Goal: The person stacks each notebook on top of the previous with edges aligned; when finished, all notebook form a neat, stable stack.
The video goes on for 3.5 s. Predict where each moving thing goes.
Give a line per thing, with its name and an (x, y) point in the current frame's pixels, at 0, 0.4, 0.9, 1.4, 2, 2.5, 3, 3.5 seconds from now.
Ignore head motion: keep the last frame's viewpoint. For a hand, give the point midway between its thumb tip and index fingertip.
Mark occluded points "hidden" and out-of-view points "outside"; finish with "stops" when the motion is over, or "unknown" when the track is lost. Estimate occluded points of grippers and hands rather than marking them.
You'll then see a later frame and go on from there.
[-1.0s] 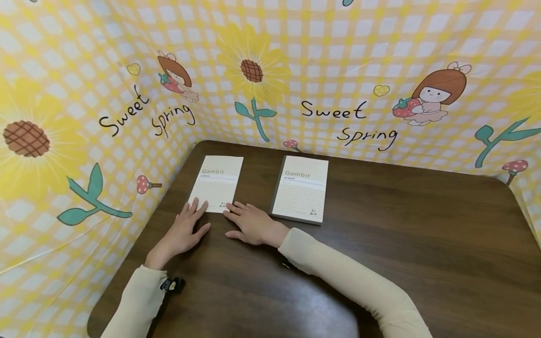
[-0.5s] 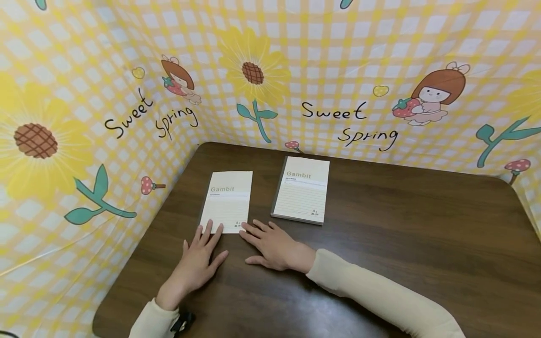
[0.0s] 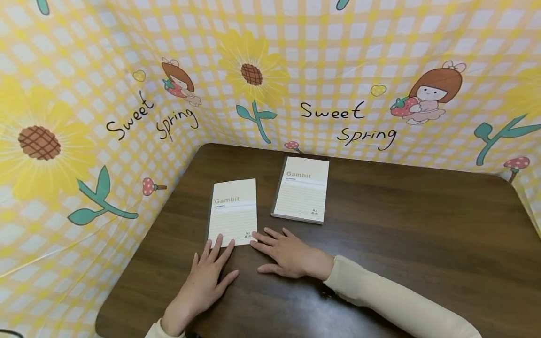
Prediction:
cream Gambit notebook: (233, 212) (233, 213) (234, 214) (235, 222) (237, 214) (269, 194) (297, 184) (303, 186)
left hand: (229, 254) (211, 236) (198, 229) (200, 240) (203, 235) (235, 211) (260, 196) (268, 195)
right hand: (245, 253) (242, 238) (249, 230) (252, 231) (253, 226) (283, 208) (307, 200) (314, 203)

